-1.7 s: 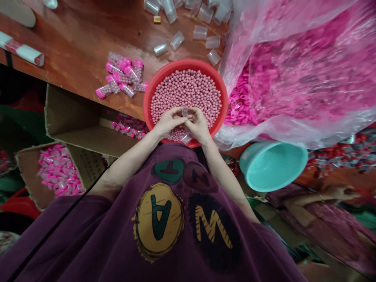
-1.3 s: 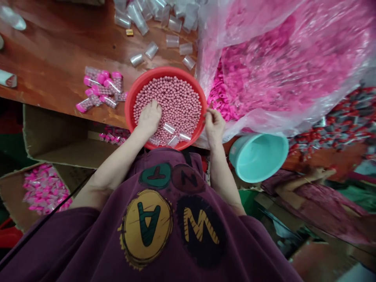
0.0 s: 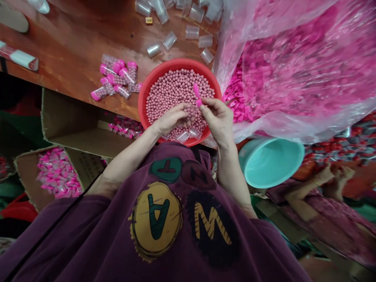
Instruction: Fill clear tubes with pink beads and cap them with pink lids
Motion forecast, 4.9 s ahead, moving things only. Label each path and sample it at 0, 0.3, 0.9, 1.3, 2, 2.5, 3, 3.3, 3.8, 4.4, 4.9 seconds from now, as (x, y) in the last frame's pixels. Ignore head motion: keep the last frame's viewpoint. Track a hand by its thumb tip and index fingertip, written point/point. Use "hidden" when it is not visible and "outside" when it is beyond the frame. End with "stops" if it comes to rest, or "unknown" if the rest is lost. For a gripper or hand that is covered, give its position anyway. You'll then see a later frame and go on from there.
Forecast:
clear plastic tube: (189, 111) (191, 114) (193, 118) (190, 119) (189, 120) (189, 121) (121, 80) stops
pink plastic lid: (199, 102) (195, 105) (196, 114) (193, 112) (190, 111) (190, 112) (114, 74) stops
clear plastic tube: hidden hidden hidden hidden hidden hidden hidden (182, 114) (174, 102) (189, 107) (195, 106)
left hand: (191, 113)/(194, 110) (196, 114)/(195, 112) (201, 118)/(197, 120) (196, 112)/(191, 120) (195, 115)/(189, 116) (192, 114)/(189, 112) (148, 88)/(143, 81) (176, 114)/(180, 109) (180, 108)/(180, 101) (190, 113)/(192, 106) (197, 112)/(200, 103)
right hand: (199, 106)/(198, 100) (195, 107)/(192, 107) (200, 114)/(192, 112) (192, 117)/(192, 102) (177, 126)/(190, 102) (175, 124)/(185, 104) (165, 133)/(160, 126) (178, 121)/(179, 106) (208, 114)/(206, 105) (225, 109)/(223, 106) (224, 109)/(229, 104)

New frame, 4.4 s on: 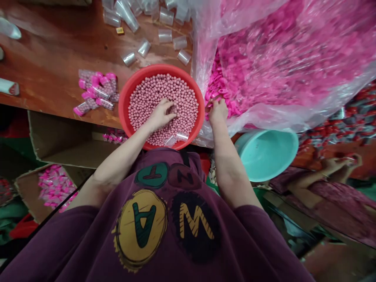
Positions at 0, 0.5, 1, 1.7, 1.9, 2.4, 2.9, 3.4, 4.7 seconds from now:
clear plastic tube: (172, 110) (173, 110) (172, 115) (171, 121) (170, 121) (172, 122) (171, 121) (172, 124) (173, 124)
pink plastic lid: hidden (212, 102) (194, 100) (171, 113) (173, 113) (175, 113) (173, 113) (171, 116) (173, 116)
left hand: (174, 115)/(175, 108) (174, 116)/(178, 106) (172, 115)/(176, 111) (173, 118)/(175, 114) (174, 118)/(177, 114) (173, 119)/(176, 116) (173, 118)/(176, 115) (173, 119)/(177, 117) (174, 116)/(173, 120)
right hand: (211, 106)/(209, 103) (211, 107)/(215, 101) (194, 109)/(193, 93) (174, 118)/(169, 109) (177, 119)/(172, 108) (177, 121)/(173, 111) (174, 117)/(172, 109) (174, 119)/(170, 115) (164, 129)/(169, 111)

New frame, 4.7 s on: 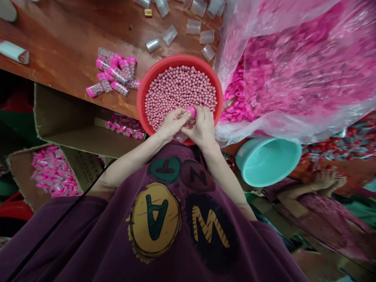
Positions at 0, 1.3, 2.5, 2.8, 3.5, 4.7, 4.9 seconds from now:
clear plastic tube: (190, 120) (119, 75) stops
clear plastic tube: hidden (181, 113) (196, 113) (193, 114) (188, 110) (194, 112) (194, 113)
pink plastic lid: hidden hidden (214, 101) (199, 104) (204, 107) (200, 109) (200, 110)
left hand: (193, 111)/(191, 116) (180, 112)/(183, 106) (196, 115)/(200, 108) (192, 117)/(199, 113) (189, 111)/(191, 109) (201, 114)/(200, 110) (200, 116)/(201, 113)
right hand: (179, 124)/(187, 106) (181, 122)/(179, 116) (214, 106)/(212, 97) (202, 108)/(200, 100) (206, 109)/(205, 105) (200, 113)/(202, 99) (194, 115)/(197, 97)

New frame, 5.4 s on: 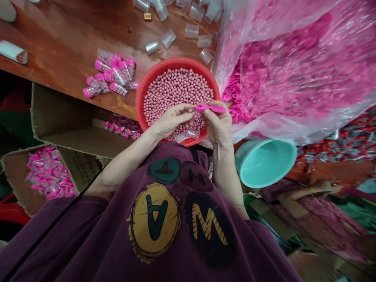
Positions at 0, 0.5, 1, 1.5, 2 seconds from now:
pink plastic lid: (201, 108) (197, 110) stops
right hand: (204, 110)/(204, 104) (202, 112)/(201, 115) (202, 113)/(198, 113) (201, 113)/(197, 116) (199, 118)/(194, 110)

